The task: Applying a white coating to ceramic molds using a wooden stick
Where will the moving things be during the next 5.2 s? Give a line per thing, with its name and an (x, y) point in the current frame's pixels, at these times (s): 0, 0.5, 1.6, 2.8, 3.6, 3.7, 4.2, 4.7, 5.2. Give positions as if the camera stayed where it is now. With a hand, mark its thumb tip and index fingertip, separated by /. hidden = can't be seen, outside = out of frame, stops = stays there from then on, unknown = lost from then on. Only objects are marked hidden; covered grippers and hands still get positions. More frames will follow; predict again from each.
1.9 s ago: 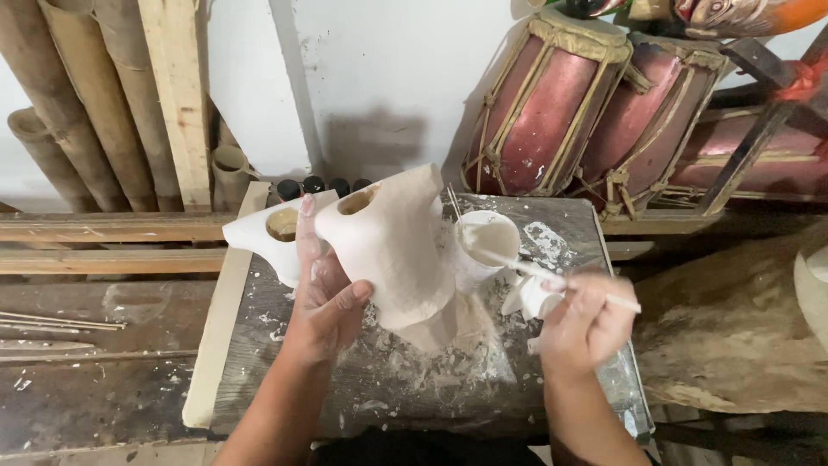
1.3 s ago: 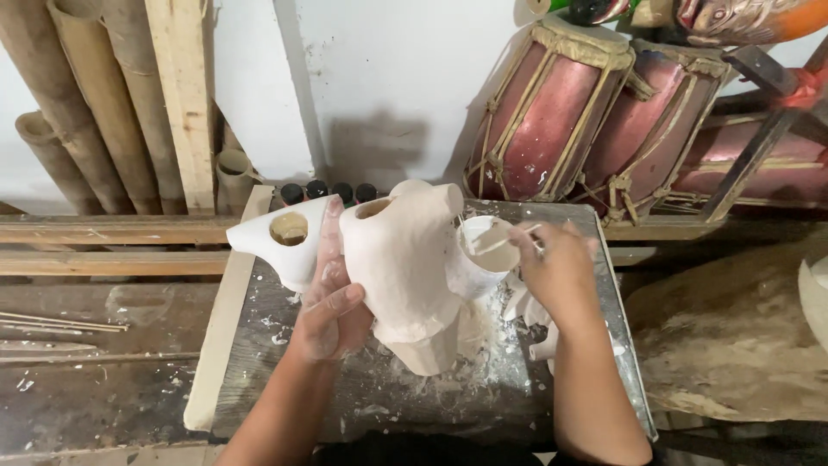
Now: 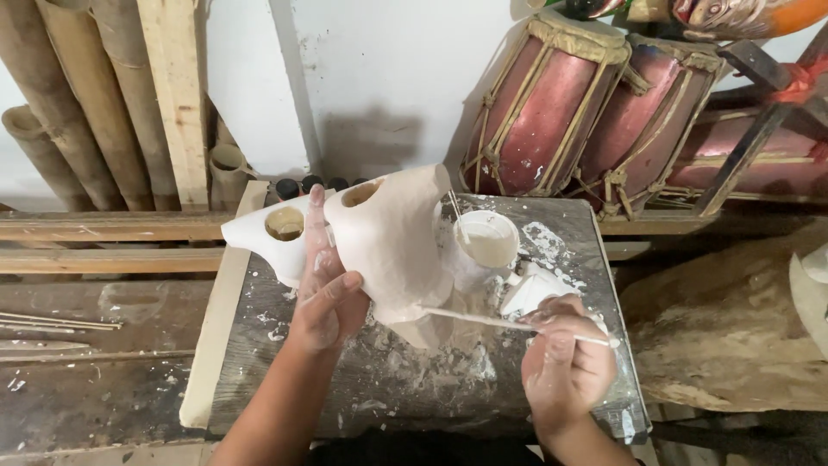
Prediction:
white torso-shaped mold: (392, 251) (395, 256) (389, 249) (389, 249) (384, 248) (385, 249) (379, 241) (378, 239) (374, 228)
thin white-coated wooden brush stick: (515, 325) (508, 305) (523, 309) (531, 291) (528, 318) (528, 316) (521, 295) (511, 327) (515, 308)
left hand: (358, 277)/(317, 191) (357, 282)/(323, 191) (361, 279)/(311, 193) (352, 281)/(305, 193) (348, 281)/(304, 191) (349, 281)/(304, 191) (347, 277)/(292, 189) (350, 274)/(290, 187) (358, 265)/(271, 199)
right hand: (559, 334)/(542, 327) (555, 307)/(542, 304) (574, 313)/(563, 309) (575, 301)/(562, 298) (566, 323)/(559, 325) (558, 323)/(559, 324) (560, 310)/(550, 302) (554, 345)/(540, 334) (551, 330)/(544, 316)

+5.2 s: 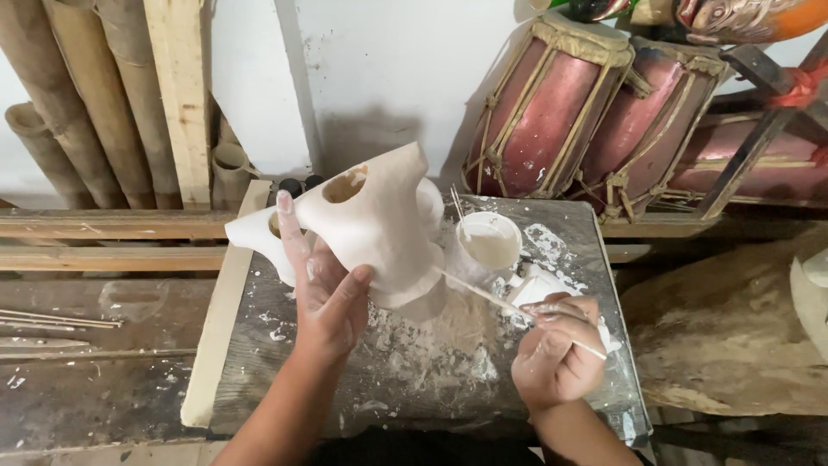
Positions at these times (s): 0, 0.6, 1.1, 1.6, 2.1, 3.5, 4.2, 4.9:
white torso-shaped mold: (379, 230) (374, 224) (375, 225) (385, 233) (392, 243) (395, 245) (434, 247) (448, 280)
thin white-coated wooden brush stick: (520, 312) (515, 316) (518, 305) (527, 291) (534, 323) (533, 320) (592, 285) (503, 248)
left hand: (363, 268)/(277, 201) (368, 265)/(271, 205) (370, 266)/(270, 204) (365, 272)/(286, 196) (370, 281)/(299, 192) (372, 283)/(304, 193) (406, 274)/(349, 192) (414, 295)/(374, 216)
right hand: (556, 335)/(548, 320) (546, 337)/(537, 327) (548, 326)/(544, 313) (566, 310)/(554, 302) (549, 327)/(558, 325) (567, 339)/(549, 332) (639, 304)/(624, 290) (499, 258)/(500, 265)

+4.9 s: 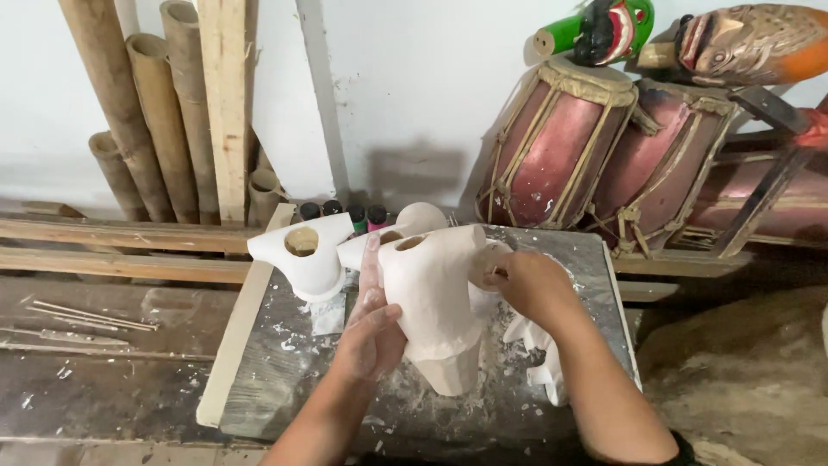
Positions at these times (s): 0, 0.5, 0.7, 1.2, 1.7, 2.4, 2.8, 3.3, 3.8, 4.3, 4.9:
white torso-shaped mold: (433, 298) (416, 279) (426, 288) (445, 301) (453, 345) (447, 341) (448, 334) (448, 334) (447, 334) (422, 342) (410, 335)
thin white-coated wooden brush stick: (495, 272) (515, 279) (515, 276) (518, 284) (510, 286) (508, 283) (511, 275) (510, 273) (506, 261) (492, 262) (522, 248)
left hand: (399, 308)/(370, 236) (386, 301)/(343, 227) (383, 295)/(374, 224) (416, 324)/(372, 236) (445, 390)/(409, 334) (433, 341)/(425, 328) (433, 332)/(432, 323) (476, 356)/(443, 347) (437, 374)/(434, 351) (428, 324)/(409, 351) (401, 304)/(393, 352)
right hand: (490, 281)/(493, 288) (519, 285)/(507, 275) (524, 272)/(517, 270) (530, 281)/(518, 283) (527, 295)/(511, 285) (522, 291)/(509, 285) (524, 276)/(513, 268) (525, 275)/(511, 268) (517, 256)/(507, 254) (479, 262)/(482, 260) (548, 232)/(529, 240)

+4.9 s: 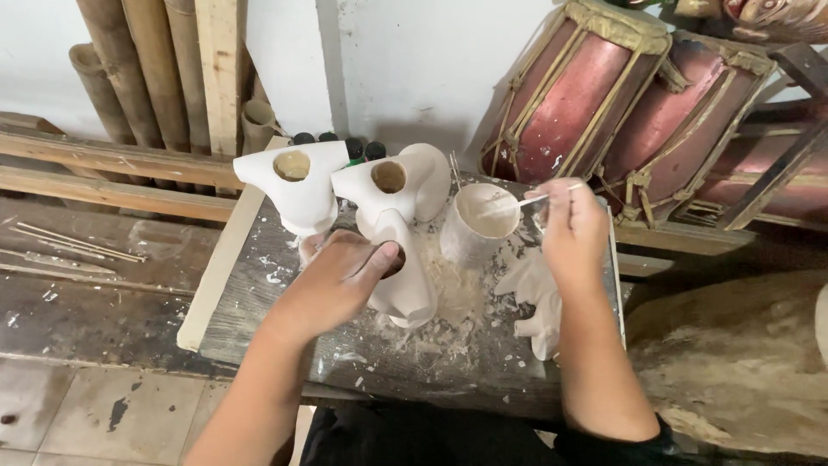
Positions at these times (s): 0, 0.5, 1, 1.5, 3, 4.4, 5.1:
white torso-shaped mold: (402, 276) (412, 288) (395, 288) (416, 288) (457, 235) (450, 240) (450, 244)
thin white-coated wooden brush stick: (530, 201) (549, 215) (530, 223) (535, 231) (535, 255) (536, 267) (537, 260)
left hand: (395, 240)/(382, 293) (414, 263)/(407, 288) (391, 251)/(391, 296) (404, 362)/(413, 281) (425, 293)/(425, 239) (418, 299)/(417, 249) (430, 308)/(432, 252)
right hand: (561, 185)/(539, 192) (595, 211)/(588, 207) (548, 221)/(539, 220) (557, 231)/(541, 230) (555, 267)/(546, 259) (540, 269)/(529, 273) (546, 262)/(534, 263)

